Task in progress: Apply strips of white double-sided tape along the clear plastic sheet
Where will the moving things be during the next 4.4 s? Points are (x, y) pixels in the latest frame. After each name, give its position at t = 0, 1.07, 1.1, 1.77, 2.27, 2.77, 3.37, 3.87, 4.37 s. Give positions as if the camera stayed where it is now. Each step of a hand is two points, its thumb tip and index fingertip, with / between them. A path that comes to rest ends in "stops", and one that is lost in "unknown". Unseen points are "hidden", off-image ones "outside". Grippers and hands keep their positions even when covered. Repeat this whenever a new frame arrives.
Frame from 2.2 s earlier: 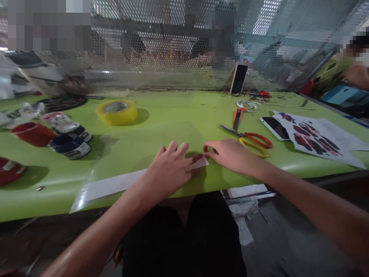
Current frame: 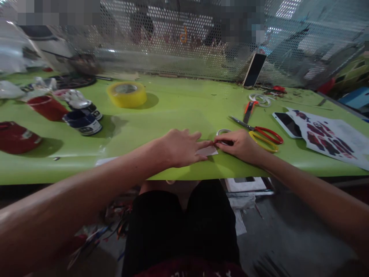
thin white double-sided tape roll: (224, 136) (227, 135) (228, 135) (229, 137) (230, 135) (233, 134) (245, 140) stops
right hand: (216, 144)/(213, 145) (217, 144)/(215, 146) (218, 145)/(215, 146) (218, 146)/(214, 146) (220, 146)/(215, 147) (222, 148)/(215, 150) (236, 142)/(229, 134) stops

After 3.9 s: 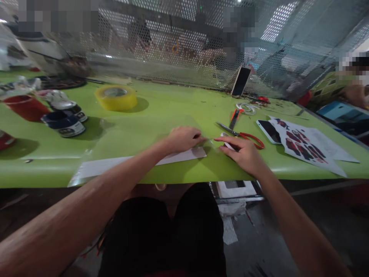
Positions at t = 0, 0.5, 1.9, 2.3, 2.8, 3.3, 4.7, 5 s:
clear plastic sheet with white tape strips: (145, 140) (145, 140) (145, 140) (151, 141) (182, 147) (182, 145) (167, 132) (169, 133)
thin white double-sided tape roll: (229, 144) (229, 144) (228, 141) (229, 137) (233, 132) (223, 126) hidden (161, 141)
left hand: (205, 141)/(194, 145) (204, 147)/(193, 146) (203, 143)/(199, 139) (156, 171)/(156, 157) (161, 179)/(176, 167) (174, 172)/(179, 166) (129, 152)/(129, 158) (131, 153)/(129, 160)
right hand: (220, 146)/(215, 139) (220, 147)/(215, 140) (222, 145)/(218, 131) (223, 143)/(220, 124) (226, 138)/(230, 123) (214, 123)/(214, 123) (148, 148)/(155, 153) (144, 153)/(151, 158)

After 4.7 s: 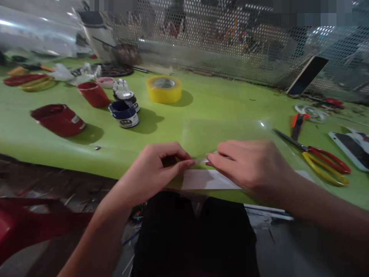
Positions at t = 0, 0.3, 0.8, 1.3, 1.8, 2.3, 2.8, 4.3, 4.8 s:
clear plastic sheet with white tape strips: (236, 142) (237, 144) (236, 150) (233, 147) stops
thin white double-sided tape roll: hidden (228, 152) (223, 151) (218, 150) (212, 150) stops
left hand: (193, 160)/(190, 167) (191, 161)/(188, 167) (182, 163)/(184, 169) (177, 167)/(181, 167) (178, 177)/(183, 177) (176, 178)/(184, 174) stops
right hand: (216, 160)/(216, 164) (210, 165)/(210, 169) (204, 168)/(207, 172) (199, 166)/(200, 169) (198, 167)/(196, 169) (197, 165)/(197, 168) (197, 165)/(197, 169) (196, 165)/(194, 168) (196, 167)/(193, 170)

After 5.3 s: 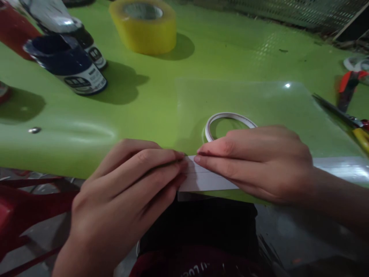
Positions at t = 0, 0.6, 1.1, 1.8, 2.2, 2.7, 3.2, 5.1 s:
clear plastic sheet with white tape strips: (259, 124) (265, 124) (279, 124) (268, 106) (263, 96) (260, 107) (255, 107) (274, 118)
thin white double-sided tape roll: (232, 132) (236, 132) (259, 133) (247, 138) (240, 140) hidden hidden hidden
left hand: (174, 173)/(189, 170) (172, 177)/(190, 165) (195, 168)/(199, 170) (197, 165)/(208, 165) (198, 163)/(208, 165) (196, 166)/(206, 171) (194, 165)/(205, 172) (212, 180)/(230, 163)
right hand: (209, 159)/(199, 162) (218, 166)/(201, 163) (230, 159)/(212, 159) (220, 154)/(235, 168) (224, 151)/(243, 169) (222, 157)/(231, 166) (221, 163)/(238, 168) (253, 158)/(248, 163)

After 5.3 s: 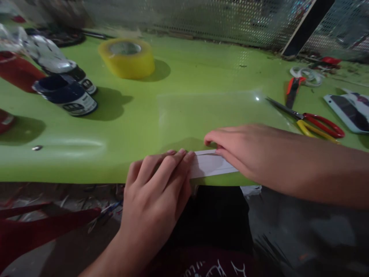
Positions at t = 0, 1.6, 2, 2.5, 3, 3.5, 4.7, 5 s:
clear plastic sheet with white tape strips: (218, 125) (211, 128) (212, 130) (203, 126) (201, 128) (198, 130) (202, 132) (212, 132)
thin white double-sided tape roll: hidden (236, 141) (238, 141) (224, 141) hidden hidden hidden (234, 139)
left hand: (183, 173)/(197, 154) (196, 177)/(203, 153) (187, 178)/(191, 153) (186, 166)/(194, 158) (183, 168)/(192, 160) (183, 168)/(192, 161) (195, 172)/(206, 161) (194, 170)/(205, 157)
right hand: (224, 156)/(216, 154) (219, 148)/(231, 152) (221, 150)/(226, 151) (212, 147)/(222, 157) (213, 149)/(222, 157) (213, 152)/(221, 160) (207, 156)/(221, 155) (219, 154)/(229, 157)

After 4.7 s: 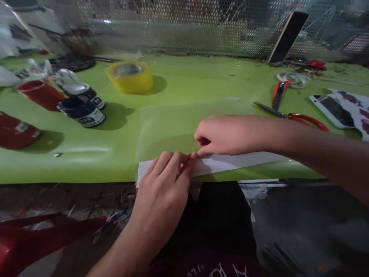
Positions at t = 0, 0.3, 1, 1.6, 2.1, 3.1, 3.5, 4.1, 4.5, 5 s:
clear plastic sheet with white tape strips: (192, 135) (201, 134) (190, 133) (188, 132) stops
thin white double-sided tape roll: hidden (220, 139) (234, 135) (235, 126) (233, 128) (236, 130) stops
left hand: (187, 170)/(197, 160) (187, 169)/(197, 156) (180, 159)/(185, 156) (180, 158)/(179, 151) (178, 154)/(186, 149) (192, 148)/(194, 150) (189, 146)/(193, 151) (188, 150)/(194, 150) (186, 151)/(194, 150) (186, 154)/(197, 158)
right hand: (198, 156)/(211, 154) (208, 153)/(218, 156) (223, 143)/(224, 150) (218, 145)/(229, 152) (218, 146)/(232, 155) (218, 137)/(233, 147) (220, 145)/(233, 152) (222, 147)/(231, 149) stops

